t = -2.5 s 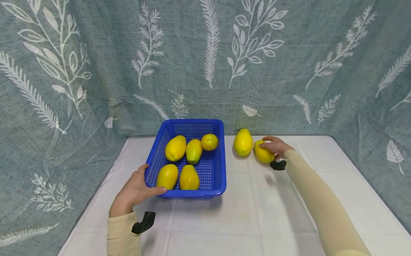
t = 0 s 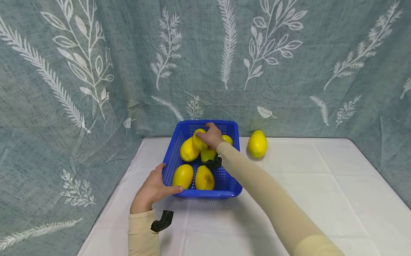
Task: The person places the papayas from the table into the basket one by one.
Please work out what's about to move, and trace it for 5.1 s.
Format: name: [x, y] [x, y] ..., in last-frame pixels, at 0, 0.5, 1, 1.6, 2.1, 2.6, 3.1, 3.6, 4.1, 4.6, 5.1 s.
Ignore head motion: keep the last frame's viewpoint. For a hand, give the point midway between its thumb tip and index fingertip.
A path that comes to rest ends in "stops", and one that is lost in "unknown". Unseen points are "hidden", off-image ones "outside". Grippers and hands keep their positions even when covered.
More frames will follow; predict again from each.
yellow papaya: [200, 140] [201, 140] [204, 153] stops
yellow papaya: [258, 144] [258, 144] [258, 144] [258, 144] [258, 144] [258, 144] [258, 145] [262, 135] [232, 136] [218, 155] [218, 162]
right hand: [194, 129] [195, 130] [205, 123] [265, 124] [261, 133] [252, 136] [253, 137] [255, 128] [228, 128] [214, 145] [212, 152]

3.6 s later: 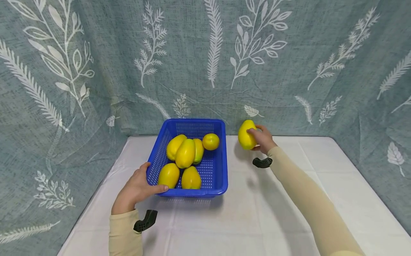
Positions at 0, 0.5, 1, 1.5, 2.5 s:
yellow papaya: [248, 134] [218, 135] [204, 154] [203, 161] [207, 166]
right hand: [242, 127] [215, 127] [200, 143] [198, 151] [203, 151]

